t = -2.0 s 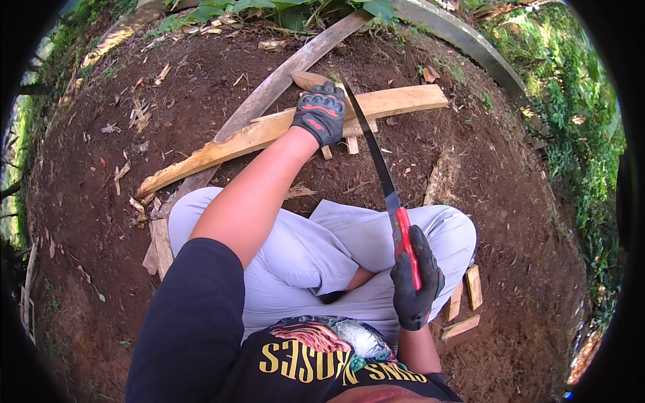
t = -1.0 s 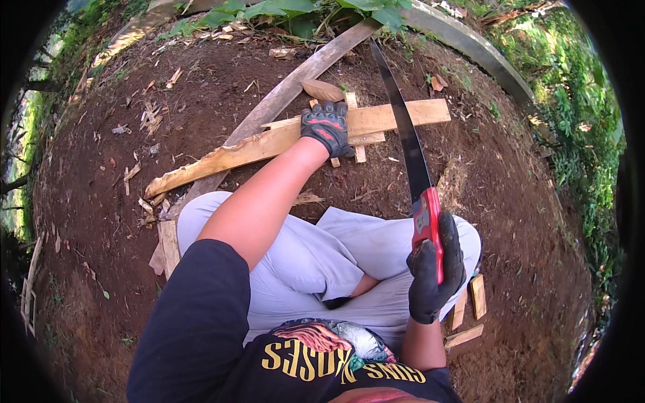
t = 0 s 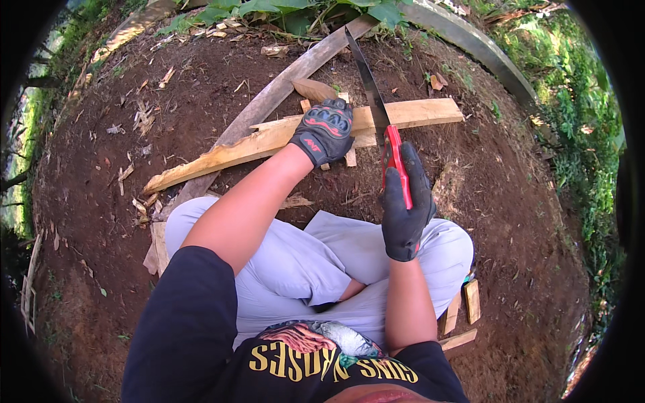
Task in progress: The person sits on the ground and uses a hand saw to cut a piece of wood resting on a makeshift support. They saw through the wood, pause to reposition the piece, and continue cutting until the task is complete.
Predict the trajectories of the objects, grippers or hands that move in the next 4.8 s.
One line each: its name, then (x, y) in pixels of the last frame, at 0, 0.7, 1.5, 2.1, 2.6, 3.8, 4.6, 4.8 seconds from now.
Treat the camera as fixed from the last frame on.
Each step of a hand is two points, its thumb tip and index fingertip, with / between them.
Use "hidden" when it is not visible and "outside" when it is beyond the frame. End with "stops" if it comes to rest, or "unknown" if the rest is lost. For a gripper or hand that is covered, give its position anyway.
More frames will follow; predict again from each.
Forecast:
red-handled hand saw: (384, 123) (381, 124) (376, 119) (378, 118) (376, 115) (383, 117) (375, 93) (372, 92)
long pale tapered wooden plank: (300, 131) (300, 130) (287, 137) (288, 136) (288, 133) (301, 133) (300, 134) (296, 137)
left hand: (347, 140)/(344, 113) (342, 122)/(344, 109) (342, 127)/(344, 114) (340, 128)/(342, 116) (332, 130)/(328, 118) (349, 131)/(344, 114) (346, 129)/(345, 114) (346, 126)/(346, 117)
right hand: (393, 173)/(406, 148) (386, 173)/(399, 148) (392, 172)/(404, 145) (395, 172)/(406, 146) (393, 172)/(403, 145) (390, 173)/(406, 147) (392, 140)/(404, 112) (386, 135)/(397, 109)

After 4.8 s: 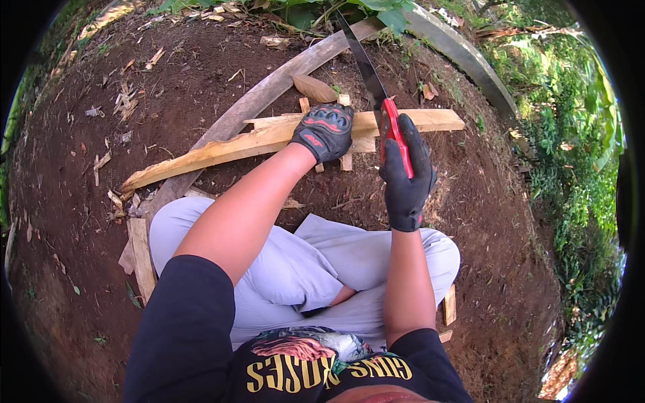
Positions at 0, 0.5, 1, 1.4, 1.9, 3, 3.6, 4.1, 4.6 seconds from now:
red-handled hand saw: (381, 101) (380, 101) (382, 101) (378, 101) (382, 101) (392, 118) (396, 158) (387, 124) (401, 134)
left hand: (344, 129)/(344, 120) (345, 133)/(346, 121) (345, 136)/(346, 120) (344, 133)/(345, 119) (343, 133)/(345, 119) (343, 130)/(343, 115) (342, 130)/(342, 115) (341, 131)/(344, 116) (340, 145)/(341, 116)
right hand: (390, 145)/(403, 121) (391, 144)/(405, 121) (392, 145)/(405, 122) (387, 148)/(401, 124) (390, 143)/(402, 124) (410, 160)/(419, 139) (417, 205)/(424, 182) (405, 161)/(411, 142) (414, 173)/(419, 154)

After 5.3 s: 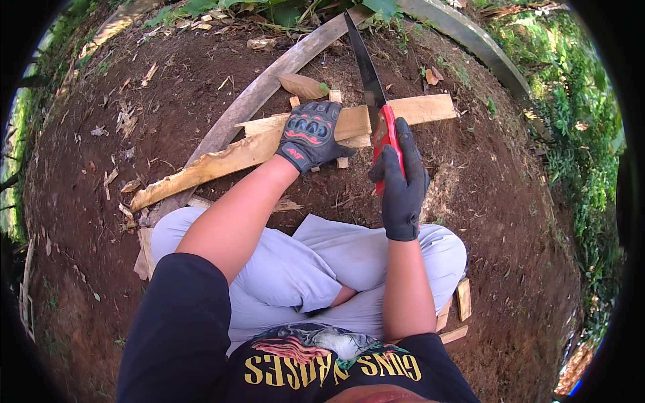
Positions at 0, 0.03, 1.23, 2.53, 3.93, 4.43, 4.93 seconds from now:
red-handled hand saw: (377, 104) (378, 103) (399, 75) (369, 84) (378, 116) (385, 140) (382, 131)
long pale tapered wooden plank: (288, 136) (288, 135) (295, 110) (278, 121) stops
left hand: (349, 152)/(337, 107) (349, 152)/(337, 107) (338, 124)/(327, 80) (352, 123)/(336, 81) (350, 118)/(337, 87) stops
right hand: (386, 150)/(395, 126) (387, 150)/(396, 125) (417, 122)/(423, 95) (389, 110)/(386, 99) (397, 149)/(394, 143) (403, 173)/(399, 166) (397, 161)/(396, 154)

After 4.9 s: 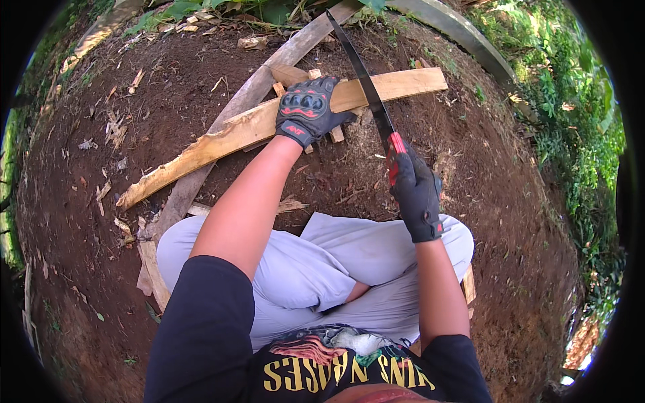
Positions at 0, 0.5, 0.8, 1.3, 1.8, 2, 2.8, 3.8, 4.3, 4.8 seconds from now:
red-handled hand saw: (385, 126) (375, 104) (374, 109) (383, 130) (391, 115) (394, 113) (400, 142) (382, 103) (411, 192) (368, 76)
long pale tapered wooden plank: (277, 117) (290, 109) (293, 107) (289, 109) (282, 109) (281, 113) stops
right hand: (402, 155)/(399, 148) (393, 141)/(391, 133) (387, 136)/(383, 126) (398, 164)/(397, 152) (401, 180)/(420, 143) (408, 163)/(418, 136) (423, 197)/(428, 171) (402, 142)/(407, 118) (426, 254)/(435, 227) (381, 107)/(387, 89)

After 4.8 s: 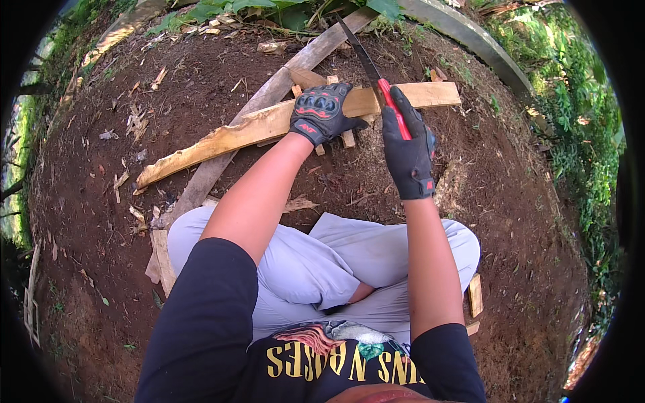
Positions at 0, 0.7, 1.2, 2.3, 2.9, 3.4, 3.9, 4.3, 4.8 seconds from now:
red-handled hand saw: (377, 81) (381, 82) (414, 177) (384, 97) (410, 179) (376, 81) (411, 88) (407, 87) (404, 88)
long pale tapered wooden plank: (292, 116) (293, 116) (293, 117) (287, 117) (289, 117) (289, 117) (301, 113) (317, 109) (304, 105)
right hand: (389, 111)/(396, 94) (399, 110)/(405, 93) (432, 234)/(441, 207) (405, 130)/(411, 115) (425, 233)/(432, 212) (394, 111)/(399, 93) (430, 130)/(438, 109) (421, 127)/(429, 106) (419, 127)/(429, 105)

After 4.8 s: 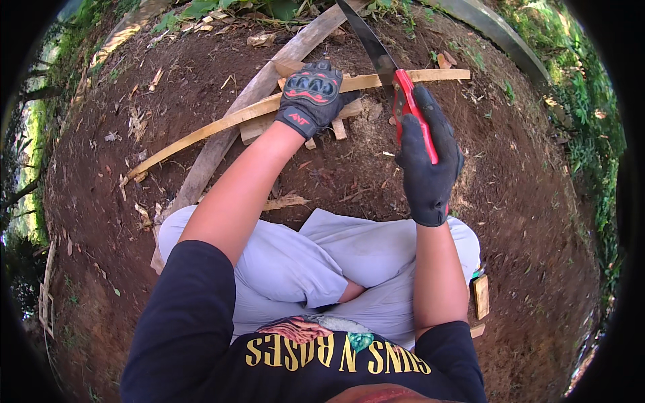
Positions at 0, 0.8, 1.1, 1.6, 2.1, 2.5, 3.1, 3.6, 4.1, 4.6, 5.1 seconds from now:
red-handled hand saw: (390, 75) (380, 68) (383, 71) (382, 68) (383, 75) (380, 75) (371, 73) (370, 76) (403, 201) (439, 139) (383, 85)
left hand: (354, 97)/(335, 79) (356, 97)/(330, 78) (344, 89)/(334, 73) (327, 59)/(330, 63) (346, 101)/(335, 78) (339, 91)/(337, 86) (340, 91)/(339, 84) (340, 95)/(337, 91) (341, 93)/(334, 87) (349, 88)/(335, 79) (321, 108)/(300, 88)
right hand: (408, 119)/(420, 93) (403, 116)/(414, 88) (407, 116)/(417, 90) (406, 116)/(415, 91) (405, 124)/(417, 96) (399, 130)/(409, 98) (396, 117)/(404, 90) (394, 118)/(398, 95) (415, 273)/(430, 243) (462, 226)/(479, 188) (395, 156)/(414, 121)

